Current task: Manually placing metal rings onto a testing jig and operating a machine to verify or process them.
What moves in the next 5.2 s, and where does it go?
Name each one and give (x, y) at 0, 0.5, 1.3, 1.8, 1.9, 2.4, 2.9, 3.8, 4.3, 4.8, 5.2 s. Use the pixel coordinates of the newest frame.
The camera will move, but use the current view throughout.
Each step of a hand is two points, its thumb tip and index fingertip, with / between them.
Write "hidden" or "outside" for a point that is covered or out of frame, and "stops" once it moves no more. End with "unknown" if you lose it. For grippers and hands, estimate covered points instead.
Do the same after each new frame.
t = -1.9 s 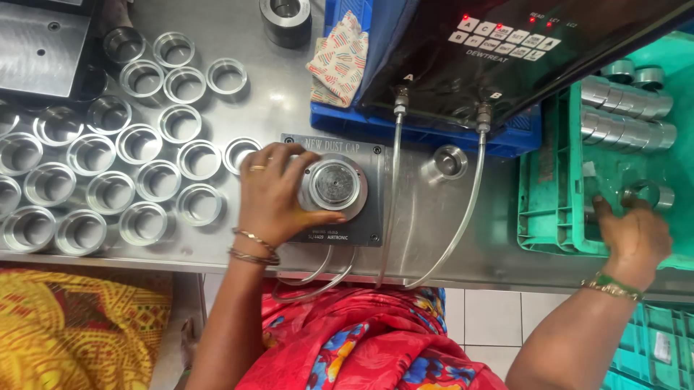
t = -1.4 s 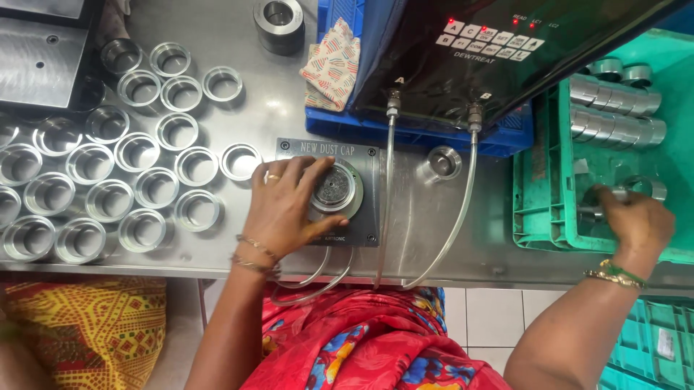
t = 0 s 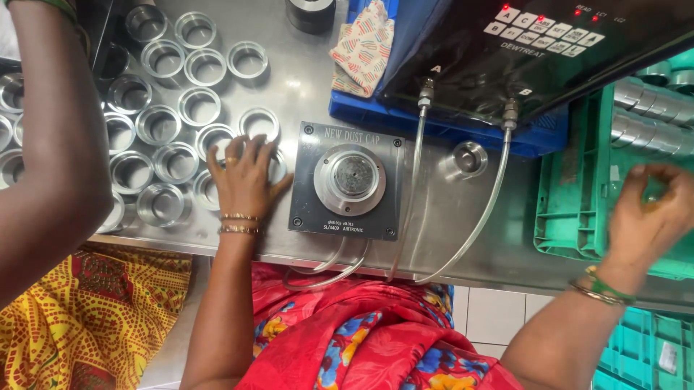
shiny metal ring: (268, 166) (265, 144) (265, 144) (265, 144) (265, 144) (265, 120) stops
shiny metal ring: (354, 174) (354, 174) (365, 178) (259, 153) (252, 175) (267, 161) (253, 156) stops
shiny metal ring: hidden hidden (581, 189) (352, 177) (353, 177) (359, 171) (361, 174) (349, 157) (263, 196) (277, 187) (284, 192)
shiny metal ring: hidden hidden hidden hidden hidden hidden hidden (412, 175) (358, 176) (358, 176) (363, 184)
shiny metal ring: (258, 126) (249, 107) (249, 107) (249, 107) (249, 107) (250, 84) stops
left hand: (290, 180)/(274, 143) (315, 147)/(301, 123) (386, 212)/(372, 153) (291, 169)/(248, 155) (285, 184)/(246, 174) (296, 169)/(267, 150) (388, 199)/(364, 150) (377, 194)/(340, 160) (288, 207)/(257, 195) (295, 183)/(282, 171) (392, 213)/(373, 159)
right hand: (630, 187)/(638, 181) (607, 213)/(620, 219) (609, 187)/(611, 171) (325, 195)/(341, 177) (332, 213)/(347, 162) (632, 211)/(645, 219) (605, 213)/(616, 214) (387, 193)/(415, 179) (395, 201)/(427, 155) (607, 209)/(611, 217) (597, 206)/(602, 211)

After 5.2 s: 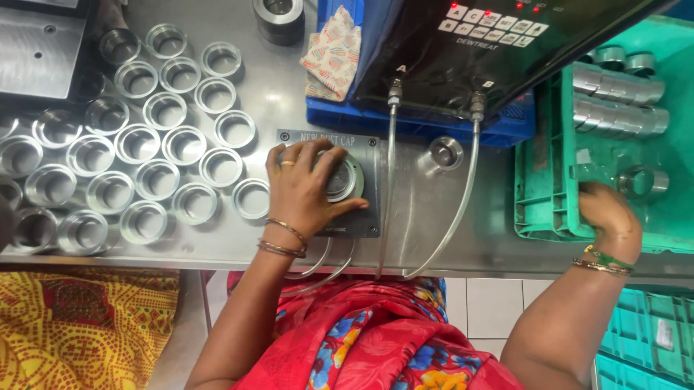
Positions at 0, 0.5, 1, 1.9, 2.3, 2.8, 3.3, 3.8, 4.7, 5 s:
shiny metal ring: (336, 177) (342, 154) (346, 143) (331, 144) (329, 145) (346, 130) (317, 111) (238, 212) (238, 193) (244, 181)
shiny metal ring: hidden (610, 175) (590, 149) (585, 135) (592, 141) (597, 147) (400, 121) (316, 135) (327, 139) (327, 139)
left hand: (366, 202)/(342, 150) (367, 181)/(344, 126) (368, 169)/(350, 117) (357, 177)/(338, 117) (354, 175)/(338, 120) (359, 160)/(347, 106) (348, 143)/(306, 129) (268, 220)/(230, 197) (276, 205)/(233, 179) (257, 179)/(238, 163)
right hand: (570, 183)/(576, 187) (667, 174)/(634, 171) (623, 133)/(618, 136) (627, 120)/(613, 122) (641, 124)/(621, 131) (648, 136)/(624, 147) (381, 129)/(403, 119) (298, 159)/(312, 120) (565, 147)/(567, 141) (558, 146)/(564, 135)

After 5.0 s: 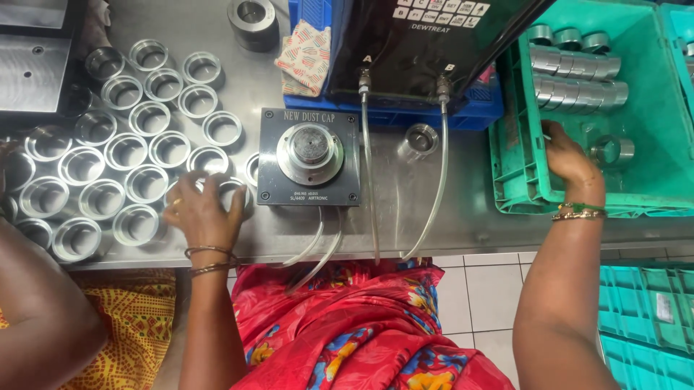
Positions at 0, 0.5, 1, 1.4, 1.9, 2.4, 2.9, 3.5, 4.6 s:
shiny metal ring: (221, 128) (221, 128) (221, 128) (221, 128) (221, 128) (221, 128) (221, 106) (230, 74) (236, 79)
shiny metal ring: (207, 163) (207, 163) (207, 163) (207, 163) (207, 163) (198, 158) (185, 129) (168, 96) (172, 100)
shiny metal ring: (256, 169) (256, 169) (256, 169) (256, 169) (256, 169) (249, 169) (228, 139) (210, 101) (212, 107)
shiny metal ring: (232, 196) (225, 197) (225, 197) (225, 197) (225, 197) (213, 190) (190, 162) (179, 130) (182, 133)
shiny metal ring: (310, 146) (316, 148) (312, 146) (293, 132) (255, 229) (247, 221) (229, 190) (220, 142) (218, 151)
shiny metal ring: (197, 101) (197, 101) (197, 101) (197, 101) (197, 101) (197, 101) (185, 92) (188, 66) (191, 72)
shiny metal ring: (183, 203) (183, 203) (183, 203) (183, 203) (183, 203) (183, 203) (169, 202) (178, 173) (180, 171)
left hand: (244, 193)/(225, 179) (336, 163)/(319, 117) (337, 177)/(307, 124) (327, 154)/(284, 147) (275, 243)/(244, 229) (265, 229)/(253, 196) (254, 198)/(241, 163) (247, 142)/(229, 120) (254, 115)/(282, 115)
right hand: (533, 133)/(538, 123) (531, 136)/(532, 135) (529, 135)/(531, 132) (528, 136)/(529, 135) (542, 124)/(549, 113) (521, 159)/(520, 150) (521, 158)/(517, 151) (541, 112)/(560, 96) (354, 141)/(371, 117)

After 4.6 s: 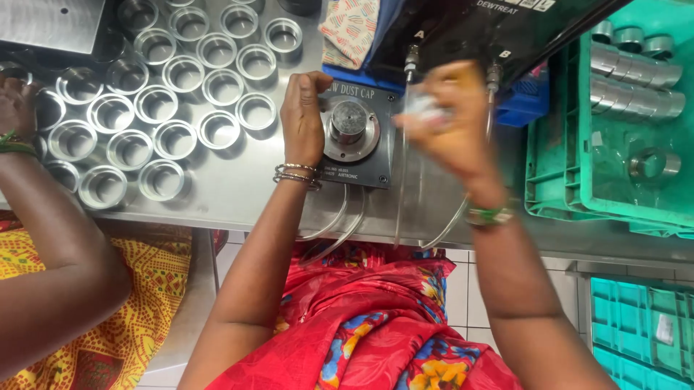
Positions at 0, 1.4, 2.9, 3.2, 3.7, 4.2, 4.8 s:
shiny metal ring: (425, 112) (359, 118) (238, 163) stops
shiny metal ring: hidden hidden (342, 125) (349, 121) (353, 122) (353, 120) (276, 114)
left hand: (302, 77)/(327, 83) (364, 147)/(356, 99) (290, 150)/(274, 139) (346, 123)/(324, 100) (358, 150)/(351, 99) (364, 149)/(352, 95) (313, 137)/(274, 113)
right hand: (402, 118)/(425, 95) (590, 77)/(594, 70) (318, 140)/(330, 109) (364, 109)/(384, 64) (592, 83)/(598, 75) (590, 82)/(595, 81) (577, 94)/(592, 97)

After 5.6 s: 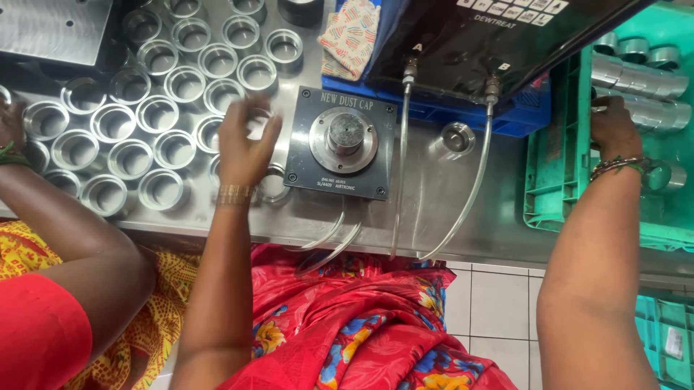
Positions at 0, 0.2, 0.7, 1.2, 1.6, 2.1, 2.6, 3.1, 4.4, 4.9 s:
white cloth with red pattern: (349, 38) (349, 38) (330, 33) (365, 87) (397, 133) (381, 177) (373, 177) (284, 86) (357, 119) (240, 25)
left hand: (281, 118)/(264, 107) (337, 41)/(303, 38) (333, 51)/(329, 47) (385, 133)/(372, 110) (397, 184)/(387, 155) (373, 213)/(368, 184) (360, 201)/(362, 175) (289, 121)/(292, 119) (359, 151)/(368, 111) (234, 1)/(247, 1)
right hand: (575, 106)/(598, 104) (578, 107)/(599, 104) (572, 107)/(594, 105) (566, 107)/(587, 101) (567, 107)/(591, 102) (568, 104)/(592, 100) (569, 103)/(594, 97) (571, 104)/(593, 99) (571, 107)/(591, 100) (581, 110)/(590, 118)

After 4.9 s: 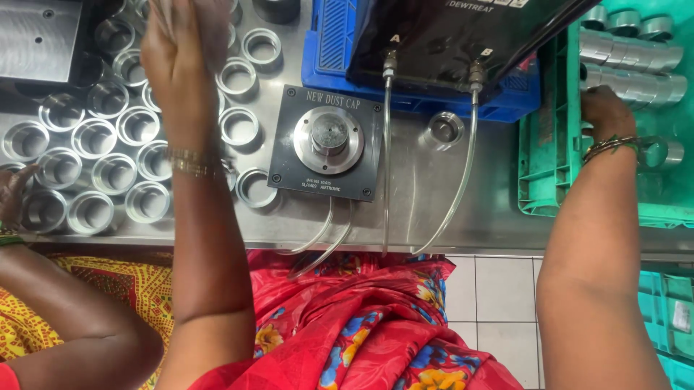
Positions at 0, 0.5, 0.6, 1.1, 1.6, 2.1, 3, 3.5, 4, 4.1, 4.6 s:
shiny metal ring: hidden hidden (634, 83) (310, 133) (322, 132) (326, 129) (281, 136) (186, 217) (171, 206) (168, 202) (159, 192)
shiny metal ring: hidden hidden hidden hidden hidden hidden hidden hidden (577, 83) (444, 101) (302, 143)
white cloth with red pattern: (206, 27) (331, 33) stops
left hand: (191, 3)/(207, 1) (300, 50)/(318, 40) (281, 90)/(309, 86) (263, 128)/(272, 105) (355, 160)/(308, 100) (351, 158)/(320, 96) (314, 160)/(271, 124) (217, 223)/(184, 217) (208, 212)/(175, 204) (202, 210)/(170, 201) (191, 200)/(156, 190)
right hand: (569, 87)/(580, 94) (603, 73)/(597, 80) (642, 61)/(631, 65) (298, 151)/(316, 114) outside/(631, 1) (561, 75)/(570, 66) (581, 90)/(594, 88) unknown

